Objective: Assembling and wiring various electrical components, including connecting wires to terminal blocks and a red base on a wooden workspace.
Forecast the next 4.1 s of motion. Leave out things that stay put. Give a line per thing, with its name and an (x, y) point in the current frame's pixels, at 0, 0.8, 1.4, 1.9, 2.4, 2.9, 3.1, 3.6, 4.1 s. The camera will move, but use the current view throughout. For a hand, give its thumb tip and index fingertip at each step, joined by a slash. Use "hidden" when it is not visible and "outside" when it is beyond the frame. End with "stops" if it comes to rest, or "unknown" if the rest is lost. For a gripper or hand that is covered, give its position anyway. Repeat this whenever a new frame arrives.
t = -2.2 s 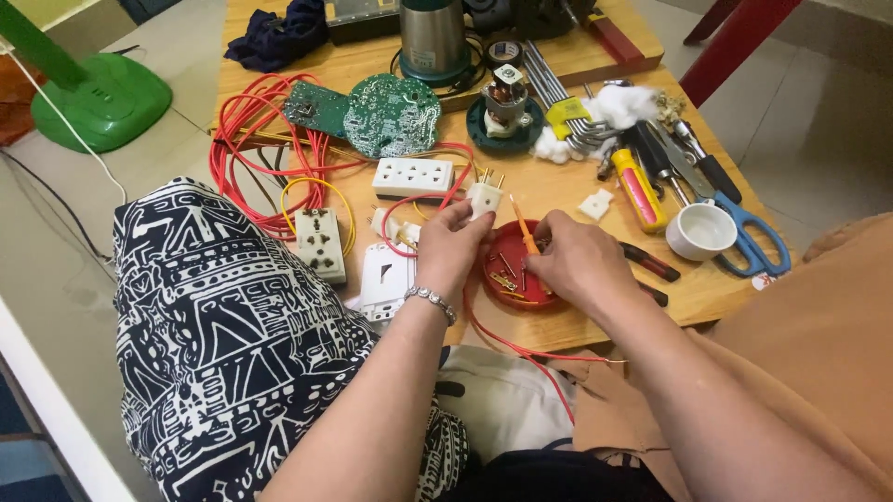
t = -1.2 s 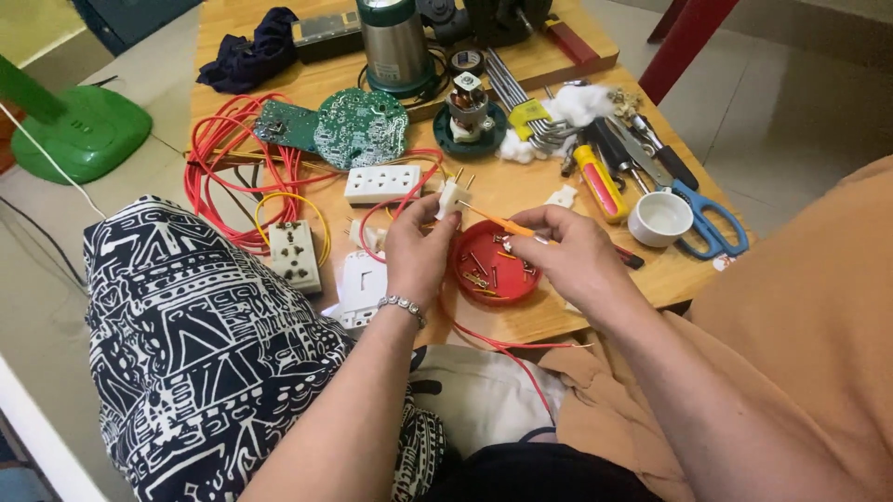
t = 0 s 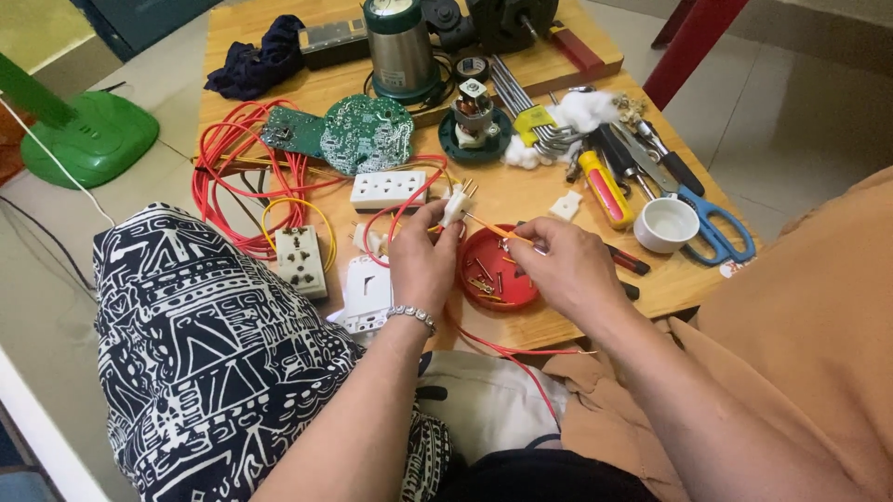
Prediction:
right hand: (510, 246)/(515, 243) (520, 242)/(510, 242) (513, 248)/(505, 251) (509, 247)/(501, 252) (510, 255)/(507, 262) (517, 249)/(503, 270) (505, 256)/(521, 246) (503, 261)/(518, 250) (511, 253)/(514, 256)

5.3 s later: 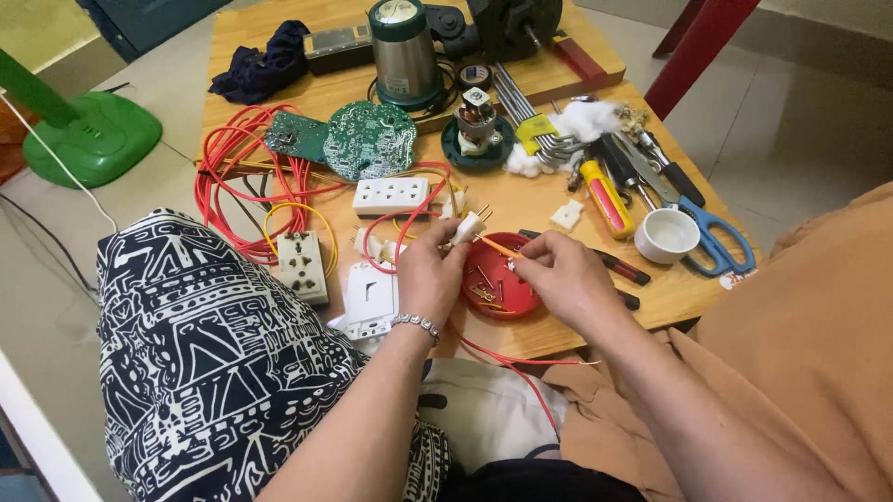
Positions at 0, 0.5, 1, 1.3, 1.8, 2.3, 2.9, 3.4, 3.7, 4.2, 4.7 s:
right hand: (516, 268)/(525, 263) (511, 271)/(515, 259) (517, 264)/(510, 252) (518, 268)/(511, 258) (523, 263)/(509, 263) (514, 274)/(507, 259) (517, 272)/(506, 269) (504, 270)/(517, 258) (515, 266)/(511, 263) (520, 268)/(509, 270) (506, 261)/(506, 275)

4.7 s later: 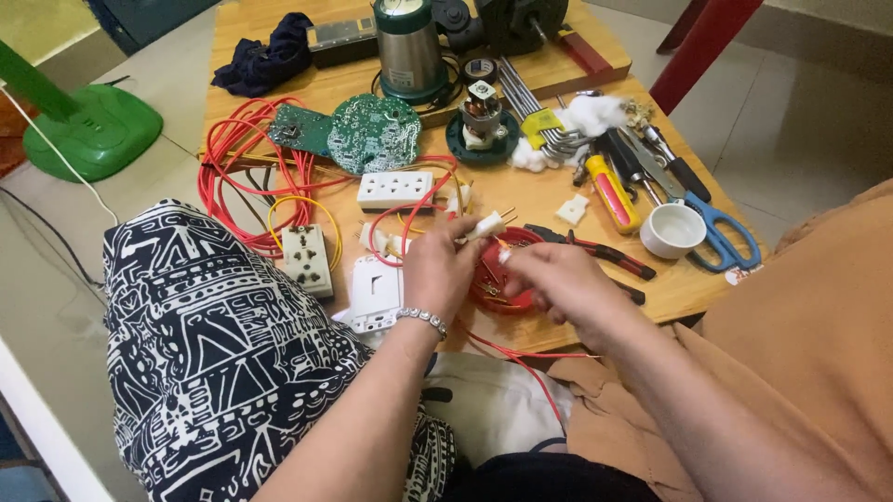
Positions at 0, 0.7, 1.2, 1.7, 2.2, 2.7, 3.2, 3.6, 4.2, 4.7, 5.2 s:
thin orange screwdriver: (505, 247) (523, 255) (523, 254) (506, 249) (513, 249) (506, 247) (498, 241) (510, 253) (513, 253) (516, 256) (518, 271)
left hand: (478, 249)/(479, 226) (484, 243)/(482, 219) (474, 239)/(470, 215) (474, 241)/(472, 219) (477, 239)/(474, 216) (473, 234)/(468, 211) (471, 236)/(469, 215) (473, 239)/(470, 214) (475, 239)/(471, 217) (484, 248)/(481, 224) (484, 261)/(484, 238)
right hand: (508, 256)/(509, 270) (517, 247)/(524, 263) (521, 256)/(515, 249) (523, 260)/(513, 253) (522, 253)/(515, 256) (508, 261)/(507, 247) (509, 256)/(502, 245) (516, 248)/(520, 256) (514, 236)/(526, 255) (525, 272)/(516, 253) (512, 272)/(511, 282)

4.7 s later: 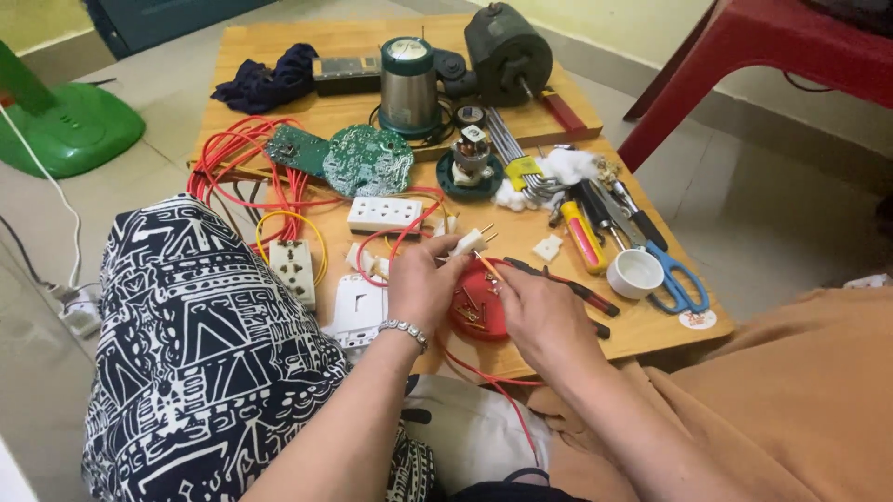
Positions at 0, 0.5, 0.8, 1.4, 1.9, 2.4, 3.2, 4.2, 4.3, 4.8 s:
thin orange screwdriver: (494, 273) (495, 287) (494, 280) (479, 214) stops
left hand: (465, 265)/(463, 243) (465, 277)/(465, 256) (464, 269)/(462, 248) (460, 269)/(449, 231) (469, 275)/(462, 238) (482, 275)/(471, 241) (474, 271)/(463, 240) (466, 268)/(460, 262) (463, 268)/(459, 264) (457, 255)/(451, 234)
right hand: (502, 288)/(494, 271) (489, 287)/(489, 297) (498, 278)/(511, 292) (553, 269)/(553, 235) (513, 243)/(508, 228) (495, 246)/(493, 247) (500, 247)/(502, 241) (424, 219)/(410, 214) (420, 218)/(407, 213) (350, 265)/(343, 262)

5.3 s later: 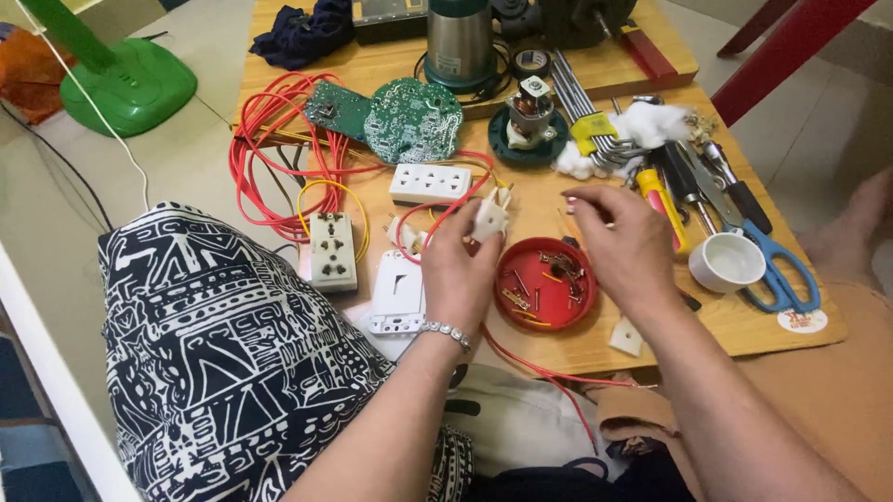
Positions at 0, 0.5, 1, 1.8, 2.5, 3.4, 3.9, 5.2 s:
white two-pin plug: (490, 218) (489, 226) (530, 245) (466, 199) (473, 219) (479, 221) (481, 221) (468, 227)
left hand: (501, 240)/(478, 203) (503, 246)/(478, 210) (544, 268)/(537, 222) (458, 228)/(450, 194) (465, 238)/(462, 214) (471, 233)/(466, 197) (482, 232)/(479, 203) (573, 338)/(571, 323)
right hand: (576, 208)/(569, 197) (579, 245)/(569, 229) (538, 233)/(551, 201) (585, 244)/(578, 232) (590, 247)/(577, 237) (587, 248)/(581, 238) (593, 253)/(584, 242) (571, 254)/(576, 266)

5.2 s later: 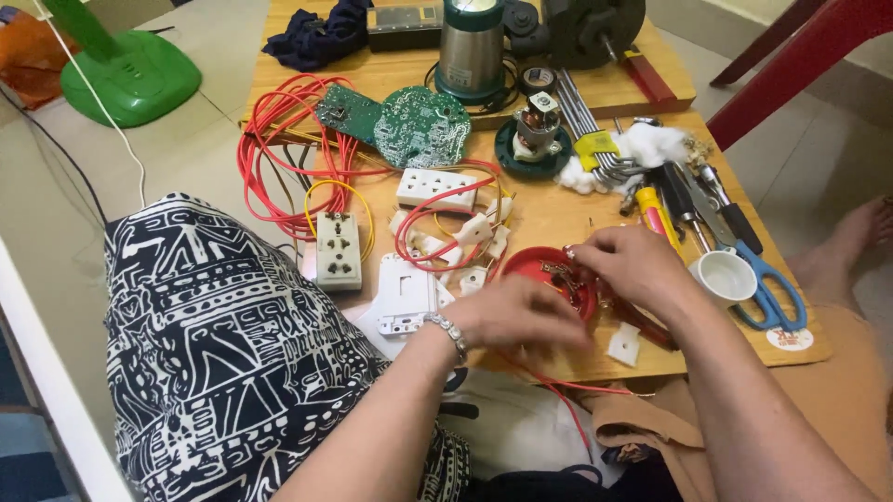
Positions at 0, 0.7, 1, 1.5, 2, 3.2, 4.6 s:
short red wire: (537, 378) (548, 274) (531, 260) (522, 236) (534, 235) (531, 236) (574, 275)
left hand: (575, 338)/(573, 324) (534, 239)/(545, 246) (523, 220)/(535, 228) (533, 232)/(529, 226) (522, 235)/(516, 222) (503, 199)/(521, 211) (559, 306)/(555, 296)
right hand: (575, 255)/(579, 268) (576, 221)/(564, 229) (583, 211)/(581, 222) (575, 241)/(572, 259) (559, 241)/(563, 219) (569, 235)/(558, 261) (574, 250)/(592, 274)

